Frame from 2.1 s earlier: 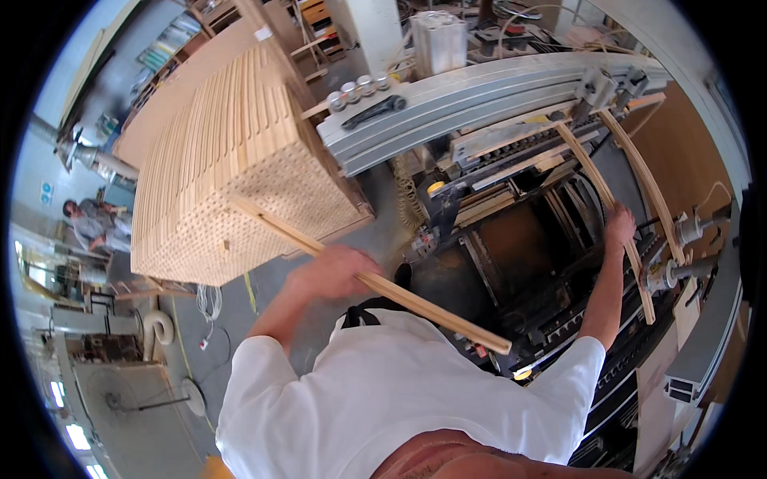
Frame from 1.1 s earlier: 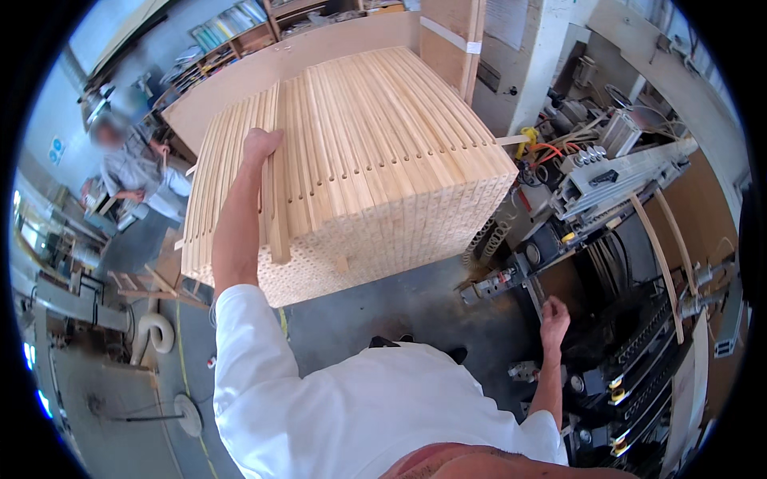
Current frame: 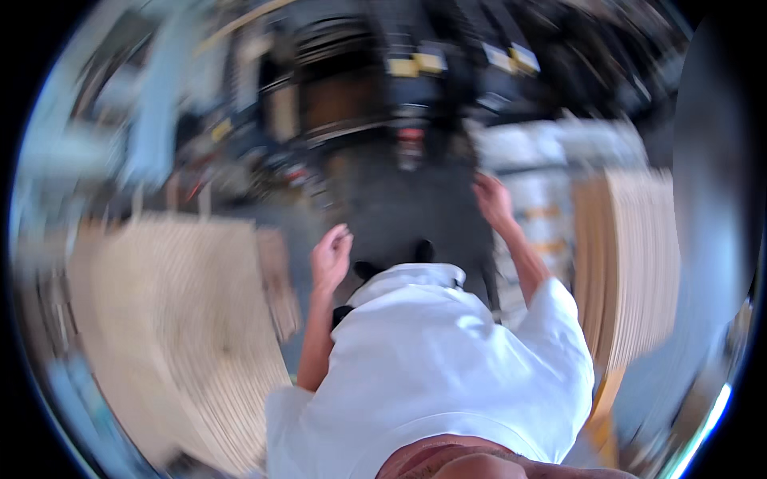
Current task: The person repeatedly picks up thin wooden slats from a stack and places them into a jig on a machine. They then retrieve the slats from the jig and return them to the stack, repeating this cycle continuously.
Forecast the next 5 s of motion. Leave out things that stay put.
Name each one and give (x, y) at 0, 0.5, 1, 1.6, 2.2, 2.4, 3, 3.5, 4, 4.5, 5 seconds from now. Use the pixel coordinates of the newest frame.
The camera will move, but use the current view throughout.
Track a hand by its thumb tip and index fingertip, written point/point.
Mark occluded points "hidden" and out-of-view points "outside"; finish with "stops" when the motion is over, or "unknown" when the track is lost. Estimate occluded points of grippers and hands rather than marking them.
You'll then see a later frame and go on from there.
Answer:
grooved wooden slat: (264, 11) (264, 11) (264, 11) outside outside (295, 29) (284, 81) (201, 127) (214, 319) (176, 403) (145, 328)
grooved wooden slat: hidden (592, 314) (602, 305) (562, 146) outside outside outside outside outside (293, 14) (293, 14)
left hand: (348, 237)/(343, 227) (419, 205)/(416, 199) (398, 187)/(396, 182) outside (379, 105)/(382, 94) (360, 131)/(362, 119) (329, 160)/(322, 153) (323, 175)/(310, 167) (242, 307)/(228, 308) (156, 394)/(167, 400) (128, 323)/(132, 326)
right hand: (476, 187)/(477, 177) (590, 305)/(601, 299) (603, 309)/(609, 307) (562, 161)/(567, 138) (397, 6)/outside (366, 2)/outside outside outside outside (310, 82)/(308, 76) (371, 159)/(374, 163)

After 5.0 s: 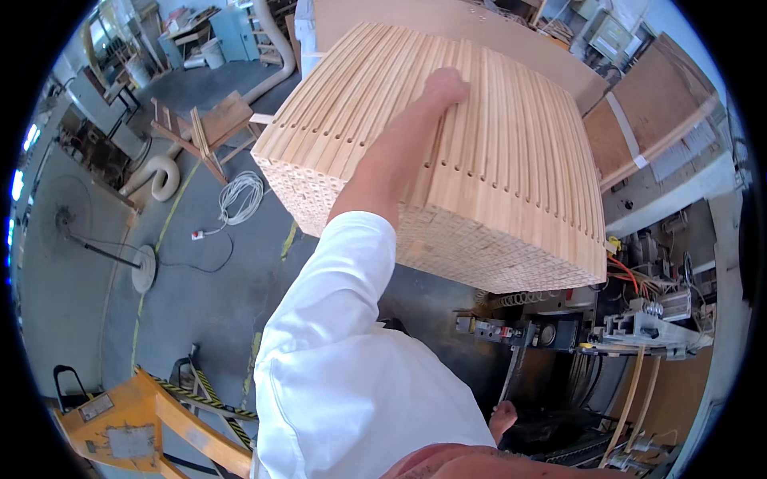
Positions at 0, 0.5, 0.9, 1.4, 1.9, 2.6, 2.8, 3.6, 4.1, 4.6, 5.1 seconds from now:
grooved wooden slat: (448, 105) (426, 108) hidden hidden hidden hidden hidden hidden hidden hidden hidden
grooved wooden slat: (627, 411) (627, 411) (627, 411) (627, 411) (627, 411) (627, 411) (627, 411) (604, 435) (581, 428) (576, 422) (583, 404)
grooved wooden slat: hidden hidden hidden hidden outside outside outside (596, 431) (613, 413) (615, 406) (617, 405)
left hand: (464, 85)/(454, 84) (437, 227)/(458, 174) (432, 207)/(450, 167) (450, 427)/(466, 418) (442, 445)/(451, 442) (565, 416)/(572, 411) (606, 411)/(619, 406) (545, 425)/(552, 425) (529, 407)/(536, 402) (533, 398)/(541, 392) (527, 382)/(541, 366)
right hand: (503, 403)/(499, 404) (478, 391)/(478, 390) (459, 408)/(456, 409) outside outside outside outside (604, 431)/(612, 423) (617, 412)/(620, 412) stops

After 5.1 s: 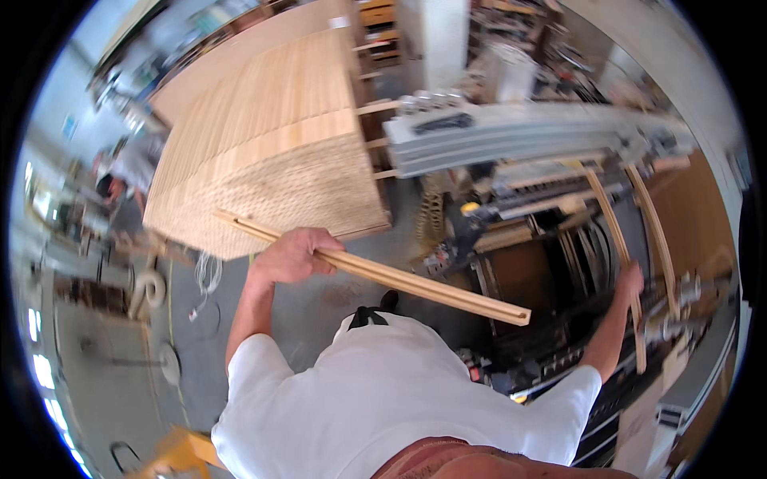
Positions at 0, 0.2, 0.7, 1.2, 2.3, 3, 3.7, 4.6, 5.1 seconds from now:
grooved wooden slat: (354, 262) (285, 229) (193, 151) (216, 130) hidden hidden hidden hidden hidden
grooved wooden slat: (626, 263) (626, 261) (631, 253) (631, 253) (631, 253) (631, 253) (608, 274) (446, 305) (434, 292)
grooved wooden slat: hidden hidden hidden hidden outside outside (528, 445) (626, 275) (625, 269)
left hand: (327, 273)/(338, 251) (261, 253)/(263, 230) (199, 122)/(197, 129) (216, 113)/(214, 118) (382, 332)/(389, 328) (482, 321)/(487, 314) (606, 284)/(618, 279) (437, 311)/(451, 298) (428, 303)/(437, 288)
right hand: (623, 263)/(633, 262) (627, 246)/(639, 245) (488, 231)/(495, 224) (436, 287)/(444, 282) outside outside (517, 454)/(533, 451) (622, 270)/(626, 272) (619, 262)/(624, 264)

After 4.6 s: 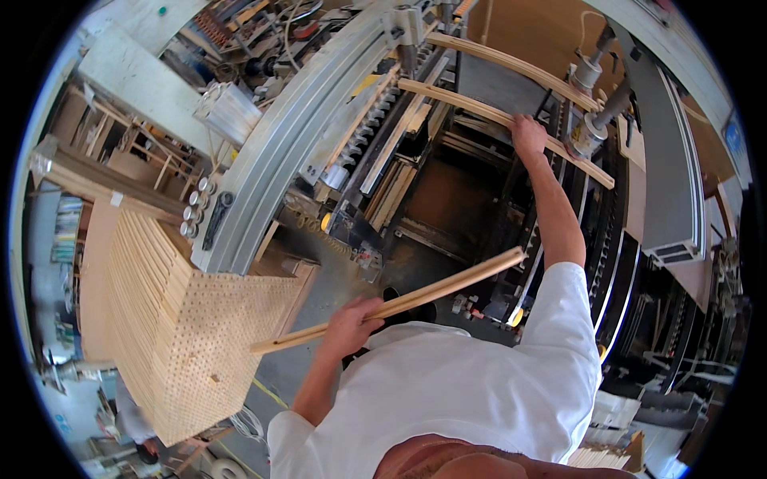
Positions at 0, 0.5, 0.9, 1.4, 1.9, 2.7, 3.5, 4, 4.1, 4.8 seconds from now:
grooved wooden slat: (383, 310) (367, 309) (319, 337) (136, 391) (135, 340) hidden hidden hidden hidden hidden
grooved wooden slat: (518, 125) (513, 120) (507, 121) (511, 118) (511, 118) (511, 118) (511, 118) (511, 118) (510, 120) (436, 289)
grooved wooden slat: hidden hidden hidden hidden hidden hidden outside (532, 468) (541, 454) (533, 179)
left hand: (380, 323)/(380, 303) (369, 323)/(364, 305) (315, 365)/(302, 348) (148, 400)/(145, 392) (125, 336)/(128, 341) (160, 341)/(157, 327) (408, 333)/(411, 327) (493, 151)/(494, 127) (500, 136)/(503, 109) (440, 301)/(448, 285)
right hand: (510, 124)/(516, 122) (502, 121)/(508, 118) (502, 118)/(509, 116) (439, 135)/(445, 122) (371, 303)/(375, 294) (481, 415)/(492, 411) outside (522, 474)/(536, 471) (530, 459)/(544, 454) (532, 180)/(527, 164)

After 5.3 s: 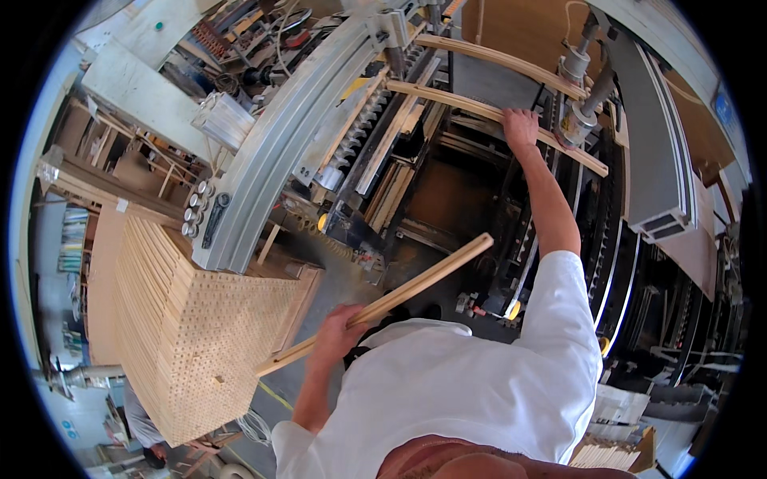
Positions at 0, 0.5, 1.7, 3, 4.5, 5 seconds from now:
grooved wooden slat: (372, 311) (357, 316) (144, 381) hidden hidden hidden
grooved wooden slat: (508, 117) (502, 116) (501, 107) (501, 107) (479, 187) (403, 289)
grooved wooden slat: hidden hidden hidden (506, 478) (566, 301) (505, 136)
left hand: (367, 327)/(363, 309) (362, 326)/(355, 311) (134, 367)/(138, 371) (338, 352)/(342, 345) (480, 202)/(484, 188) (416, 305)/(424, 293)
right hand: (504, 119)/(507, 115) (499, 117)/(503, 113) (353, 255)/(352, 247) (512, 472)/(519, 471) (560, 312)/(570, 289) (492, 131)/(487, 120)

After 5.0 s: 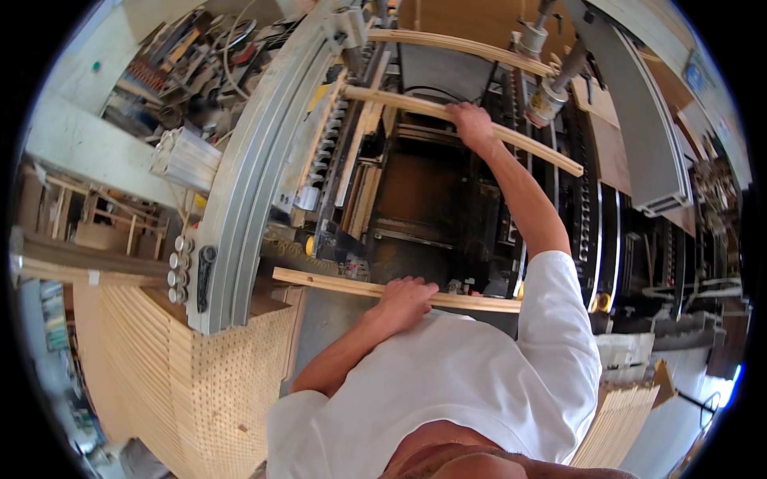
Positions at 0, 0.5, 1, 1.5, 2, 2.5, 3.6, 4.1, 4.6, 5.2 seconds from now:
grooved wooden slat: (410, 296) (400, 317) (350, 358) (238, 458) (161, 448) (150, 407) hidden hidden hidden hidden
grooved wooden slat: (473, 121) (467, 103) (465, 100) (464, 98) (470, 100) (470, 100) (470, 100) (470, 100) (466, 105) (415, 298)
grooved wooden slat: hidden hidden hidden hidden hidden hidden (541, 441) (551, 422) (567, 380) (486, 146)
left hand: (425, 308)/(429, 295) (408, 329)/(407, 310) (356, 370)/(350, 353) outside/(253, 470) (152, 437)/(158, 442) (139, 396)/(140, 400) (397, 363)/(397, 352) (434, 213)/(434, 196) (460, 122)/(459, 96) (426, 310)/(427, 294)
right hand: (460, 118)/(452, 108) (450, 102)/(452, 97) (452, 98)/(454, 93) (440, 86)/(449, 75) (381, 233)/(381, 224) (458, 317)/(462, 310) (540, 440)/(547, 439) (547, 425)/(556, 421) (561, 380)/(577, 367) (483, 145)/(473, 132)

